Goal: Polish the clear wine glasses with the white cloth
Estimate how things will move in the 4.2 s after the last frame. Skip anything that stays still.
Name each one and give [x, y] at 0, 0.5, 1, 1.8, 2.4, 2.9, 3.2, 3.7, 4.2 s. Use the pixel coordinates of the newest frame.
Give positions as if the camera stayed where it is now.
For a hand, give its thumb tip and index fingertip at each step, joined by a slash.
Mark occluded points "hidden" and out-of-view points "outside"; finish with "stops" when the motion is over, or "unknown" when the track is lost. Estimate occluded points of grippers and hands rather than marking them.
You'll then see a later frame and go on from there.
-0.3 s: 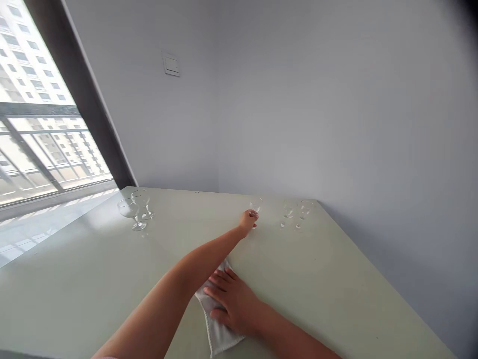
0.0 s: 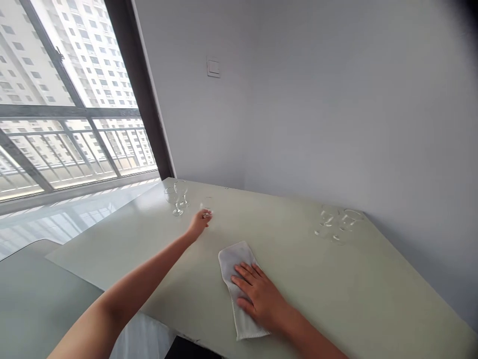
clear wine glass: [207, 208] [164, 208] stops
clear wine glass: [324, 222] [324, 222] [327, 220] [210, 234] [152, 221] stops
clear wine glass: [344, 225] [344, 225] [344, 225] [344, 225] [344, 225] [344, 225] [345, 223] [230, 234] [144, 235]
left hand: [214, 216]/[212, 214] [175, 213]/[171, 212] [164, 227]/[156, 222] [220, 251]/[226, 246] [163, 225]/[162, 225] [159, 229]/[157, 221] [144, 244]/[139, 238] [219, 257]/[222, 250] [154, 244]/[159, 242]
right hand: [239, 303]/[231, 278] [239, 302]/[231, 280] [316, 233]/[323, 227] [211, 255]/[210, 233] [291, 247]/[292, 241] [339, 245]/[344, 243] [333, 232]/[342, 226] [228, 251]/[233, 228] [243, 271]/[245, 246]

